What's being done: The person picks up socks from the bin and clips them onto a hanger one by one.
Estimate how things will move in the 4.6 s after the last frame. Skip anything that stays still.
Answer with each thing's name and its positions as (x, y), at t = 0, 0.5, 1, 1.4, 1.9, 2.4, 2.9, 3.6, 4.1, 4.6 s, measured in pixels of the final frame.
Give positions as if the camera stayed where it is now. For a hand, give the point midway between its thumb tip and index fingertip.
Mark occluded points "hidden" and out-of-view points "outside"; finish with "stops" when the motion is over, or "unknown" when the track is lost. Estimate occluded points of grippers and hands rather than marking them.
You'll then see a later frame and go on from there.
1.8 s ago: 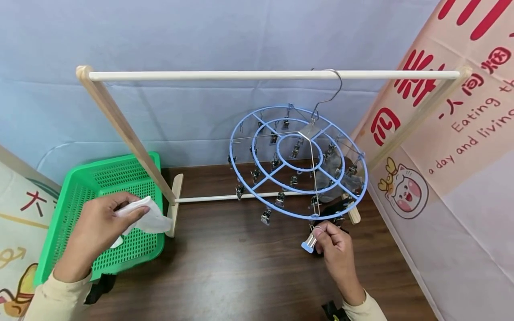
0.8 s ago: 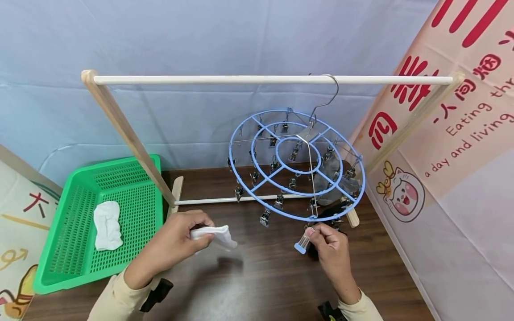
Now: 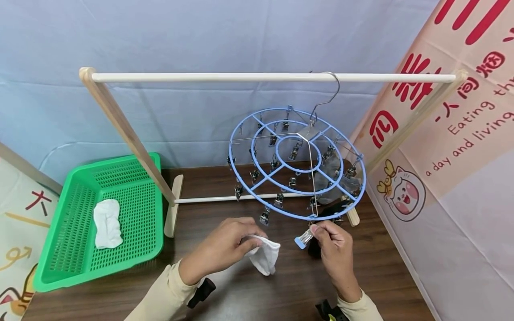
white sock: (264, 254) (268, 254) (274, 257) (277, 260) (279, 257) stops
left hand: (271, 241) (278, 241) (285, 240) (290, 240) (292, 240) stops
right hand: (317, 230) (315, 230) (311, 231) (309, 232) (309, 234) (307, 236) (307, 236) (307, 238) (307, 238) (302, 238)

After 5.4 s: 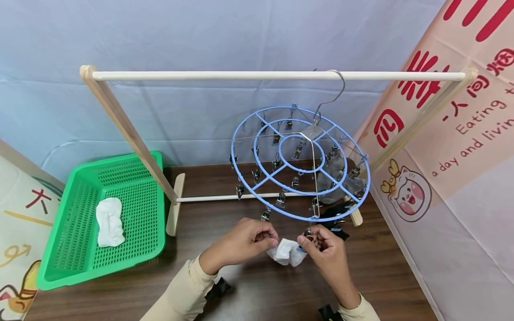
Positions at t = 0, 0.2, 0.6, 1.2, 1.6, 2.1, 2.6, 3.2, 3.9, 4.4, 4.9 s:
white sock: (287, 252) (287, 253) (289, 252) (294, 251) (302, 249) (309, 240) (316, 243) (317, 243) (322, 243) (326, 242) (330, 241)
left hand: (282, 242) (275, 240) (256, 235) (225, 225) (209, 223) (190, 223) (166, 219) (135, 212) (106, 200) (107, 202) unknown
right hand: (307, 237) (309, 237) (312, 236) (319, 235) (327, 234) (334, 230) (339, 227) (339, 225) (344, 223) (349, 223) (354, 221)

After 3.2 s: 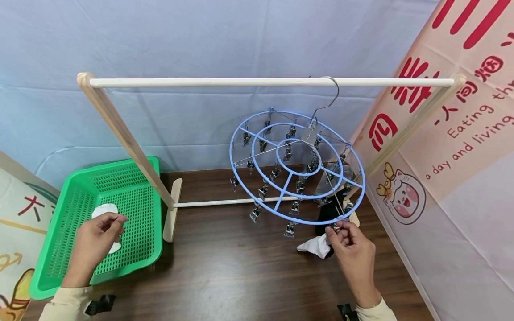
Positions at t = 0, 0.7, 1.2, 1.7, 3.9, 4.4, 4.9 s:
white sock: (316, 246) (321, 245) (325, 244) (329, 243) stops
left hand: (133, 217) (103, 206) (103, 208) unknown
right hand: (337, 227) (342, 226) (347, 225) (352, 224) stops

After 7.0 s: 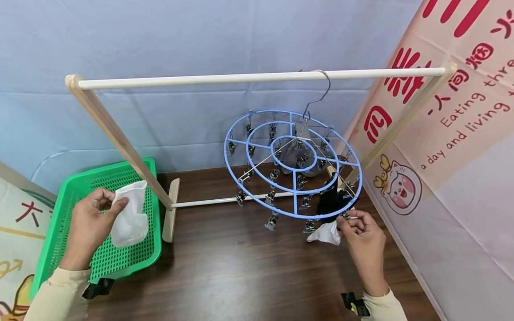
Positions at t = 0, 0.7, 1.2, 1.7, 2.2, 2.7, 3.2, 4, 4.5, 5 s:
white sock: (129, 215) (151, 220) (172, 235) (191, 244) (217, 253) (230, 254) (244, 259) (258, 263) (269, 263) (273, 260)
left hand: (129, 201) (152, 203) (177, 215) (196, 224) (221, 234) (238, 237) (256, 240) (278, 242) (292, 242) (294, 238)
right hand: (348, 216) (325, 226) (311, 229) (315, 228) (311, 231) (315, 231) (322, 234) (322, 227) stops

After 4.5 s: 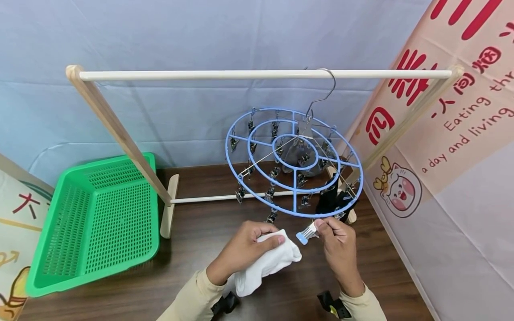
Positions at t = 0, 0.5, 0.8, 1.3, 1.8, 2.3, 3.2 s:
white sock: (267, 261) (270, 259) (272, 258) (275, 256) (275, 257) (276, 257) (282, 251)
right hand: (323, 226) (321, 227) (320, 227) (320, 229) (319, 229) (318, 230) (311, 231)

